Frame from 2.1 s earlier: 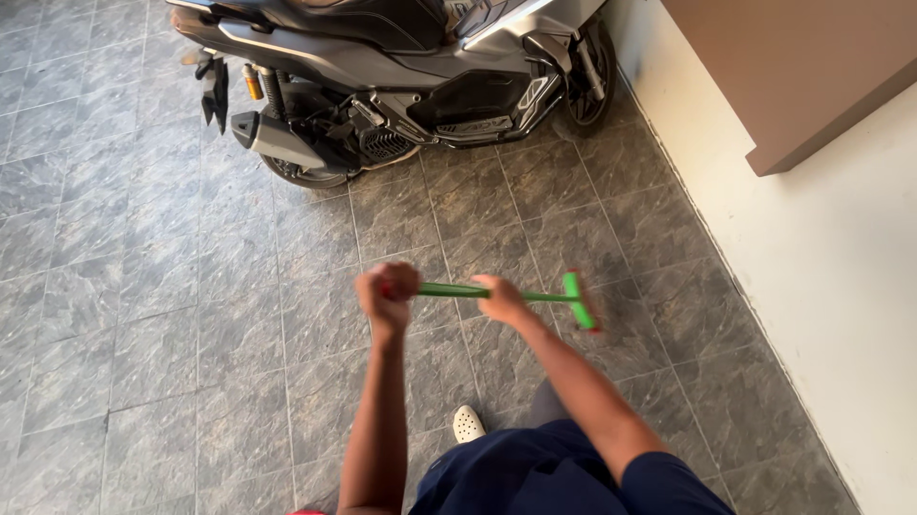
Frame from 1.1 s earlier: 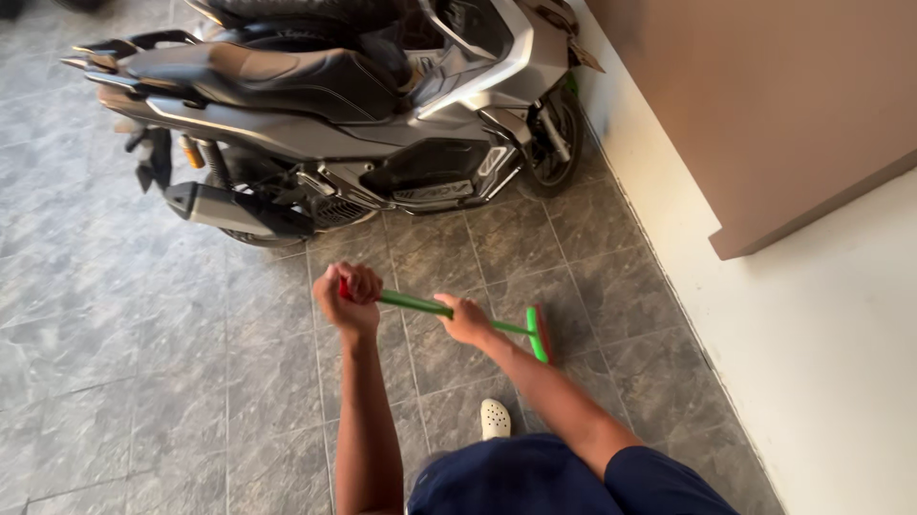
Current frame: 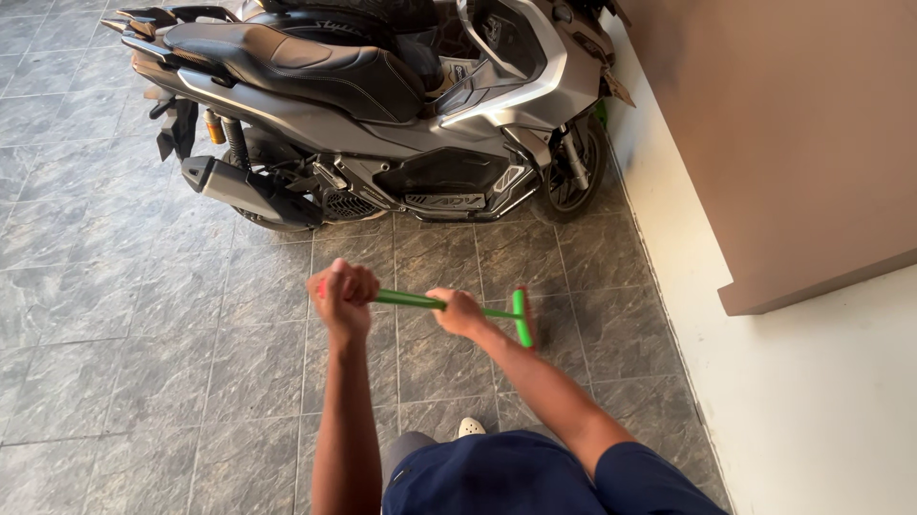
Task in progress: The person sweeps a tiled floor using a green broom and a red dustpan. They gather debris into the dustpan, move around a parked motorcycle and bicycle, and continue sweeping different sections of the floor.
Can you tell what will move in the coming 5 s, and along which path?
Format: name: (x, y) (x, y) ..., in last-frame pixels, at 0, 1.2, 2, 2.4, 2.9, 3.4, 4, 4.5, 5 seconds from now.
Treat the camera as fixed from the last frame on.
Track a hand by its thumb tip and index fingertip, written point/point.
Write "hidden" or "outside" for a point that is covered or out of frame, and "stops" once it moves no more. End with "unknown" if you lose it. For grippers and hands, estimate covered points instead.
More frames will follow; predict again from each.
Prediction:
green broom with red bristles: (487, 312) (470, 339) (422, 445) (441, 466) outside outside outside outside outside
left hand: (340, 266)/(345, 301) (355, 318)/(352, 348) (300, 434)/(297, 461) (257, 432)/(272, 454) (430, 483)/(417, 509) outside outside outside outside
right hand: (433, 303)/(426, 297) (432, 335)/(428, 328) (390, 427)/(384, 423) (406, 436)/(398, 426) (496, 509)/(503, 495) (402, 503)/(400, 497) outside outside/(328, 500) outside

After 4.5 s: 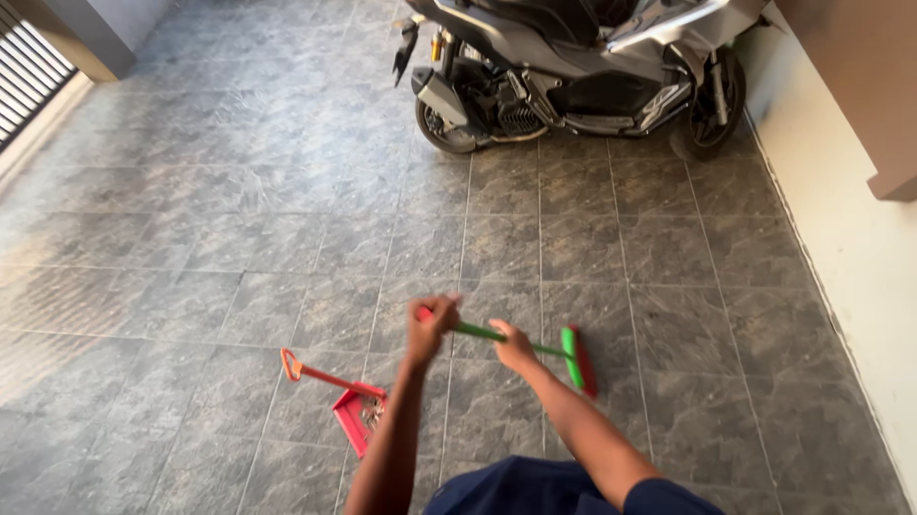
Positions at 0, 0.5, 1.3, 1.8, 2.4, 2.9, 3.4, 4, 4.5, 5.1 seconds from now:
green broom with red bristles: (534, 348) (618, 398) (569, 380) (702, 423) (614, 396) (768, 437) (638, 371) (656, 333) (606, 345) (565, 280)
left hand: (452, 294)/(443, 323) (500, 316)/(499, 338) (462, 290)/(456, 326) (599, 343)/(608, 367) (510, 327)/(498, 357) (698, 349)/(683, 367) (539, 301)/(545, 324) (557, 262)/(561, 285) (508, 280)/(520, 293) (442, 223)/(457, 243)
right hand: (493, 332)/(488, 318) (570, 374)/(574, 348) (515, 350)/(510, 343) (645, 394)/(656, 377) (546, 371)/(547, 375) (699, 398)/(689, 384) (587, 350)/(586, 325) (596, 313)/(590, 300) (562, 334)/(565, 315) (516, 276)/(516, 263)

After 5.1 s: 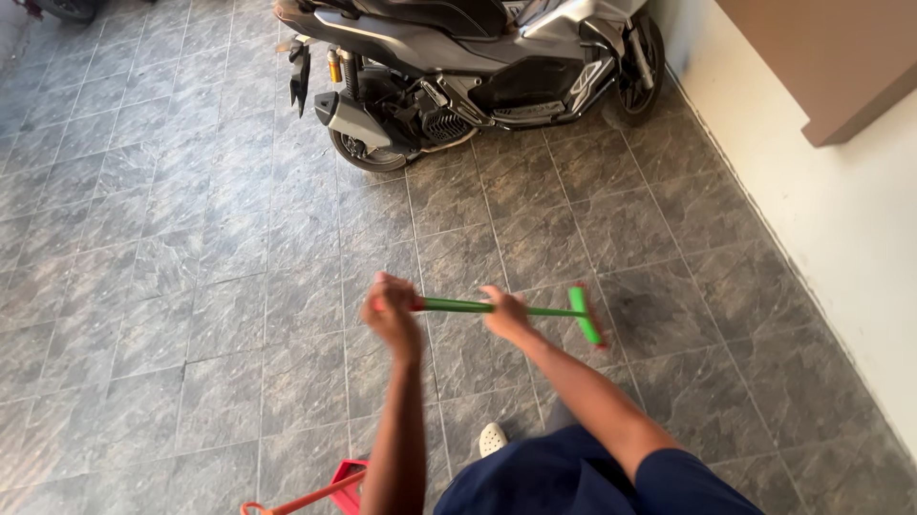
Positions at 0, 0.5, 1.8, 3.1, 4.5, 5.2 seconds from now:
green broom with red bristles: (532, 310) (670, 333) (623, 314) (620, 395) (646, 476) (530, 461)
left hand: (382, 279)/(403, 298) (573, 291)/(585, 290) (488, 298)/(509, 318) (500, 346)/(493, 374) (527, 415)/(527, 447) (338, 395)/(353, 420)
right hand: (482, 303)/(481, 288) (617, 320)/(621, 312) (569, 321)/(574, 293) (565, 385)/(585, 364) (585, 452)/(591, 436) (476, 430)/(478, 403)

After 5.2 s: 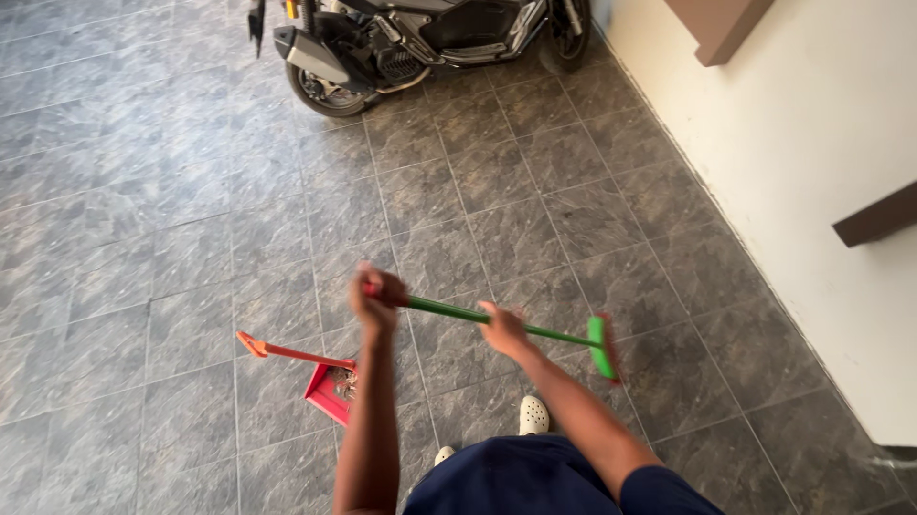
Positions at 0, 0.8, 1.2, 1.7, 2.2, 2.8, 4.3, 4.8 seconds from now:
green broom with red bristles: (530, 329) (482, 343) (501, 372) (700, 484) (582, 447) (665, 480) outside outside
left hand: (357, 267)/(372, 292) (362, 276)/(360, 311) (320, 313)/(335, 346) (575, 406)/(575, 437) (482, 419)/(480, 456) (521, 487)/(542, 502) (417, 497)/outside (363, 513)/outside
right hand: (478, 322)/(478, 300) (443, 324)/(447, 302) (453, 355)/(457, 323) (646, 455)/(656, 438) (521, 419)/(511, 410) (605, 467)/(609, 458) outside/(512, 483) (476, 495)/(481, 489)

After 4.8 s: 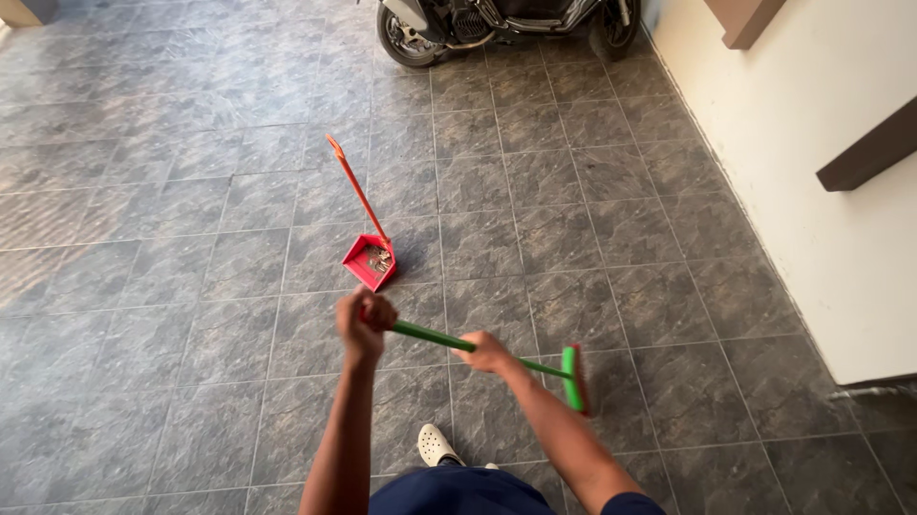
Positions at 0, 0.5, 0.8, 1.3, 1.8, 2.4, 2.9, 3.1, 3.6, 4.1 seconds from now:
green broom with red bristles: (517, 360) (551, 402) (461, 350) (453, 361) (490, 394) (446, 350) (467, 376) (397, 344) (428, 350) (429, 364)
left hand: (357, 290)/(364, 318) (455, 327)/(450, 347) (364, 270)/(365, 287) (281, 306)/(304, 331) (367, 350)/(371, 362) (254, 317)/(277, 339) (341, 326)/(343, 353) (230, 315)/(246, 341) (244, 309)/(263, 326) (299, 332)/(306, 356)
right hand: (452, 351)/(457, 351) (509, 395)/(528, 391) (428, 336)/(430, 334) (412, 350)/(416, 327) (453, 382)/(464, 365) (410, 352)/(410, 347) (434, 369)/(443, 346) (364, 341)/(362, 318) (382, 343)/(391, 346) (403, 361)/(408, 350)

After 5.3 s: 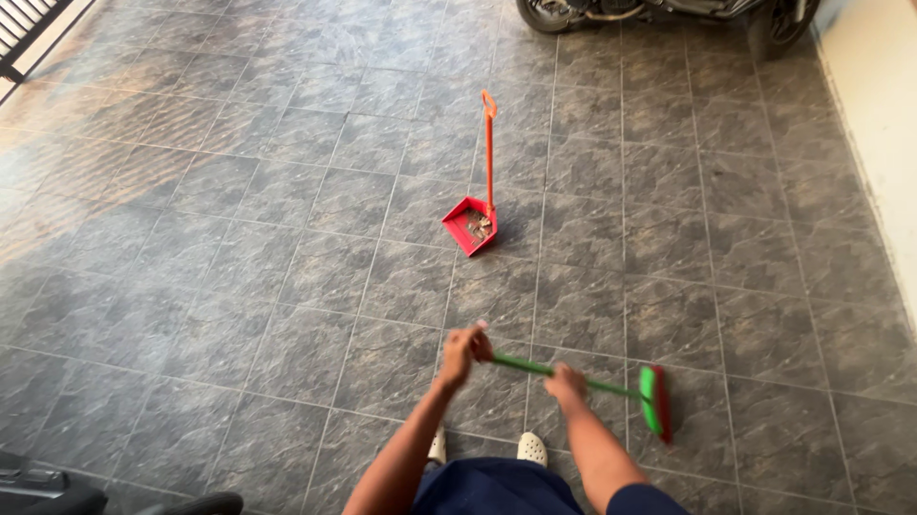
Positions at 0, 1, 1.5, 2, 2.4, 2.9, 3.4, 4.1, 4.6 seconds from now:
green broom with red bristles: (589, 383) (631, 339) (585, 312) (658, 311) (697, 342) (573, 208) (640, 207) (635, 119) (715, 96)
left hand: (481, 326)/(483, 350) (522, 289)/(520, 315) (497, 229)/(485, 261) (519, 232)/(528, 251) (595, 273)/(600, 303) (446, 134)/(462, 167) (494, 158)/(510, 184) (510, 70)/(528, 96) (628, 58)/(631, 80)
right hand: (541, 372)/(554, 367) (582, 336)/(594, 335) (527, 306)/(535, 286) (597, 302)/(590, 296) (639, 338)/(642, 340) (512, 220)/(510, 217) (593, 218)/(591, 215) (585, 138)/(583, 139) (666, 121)/(670, 118)

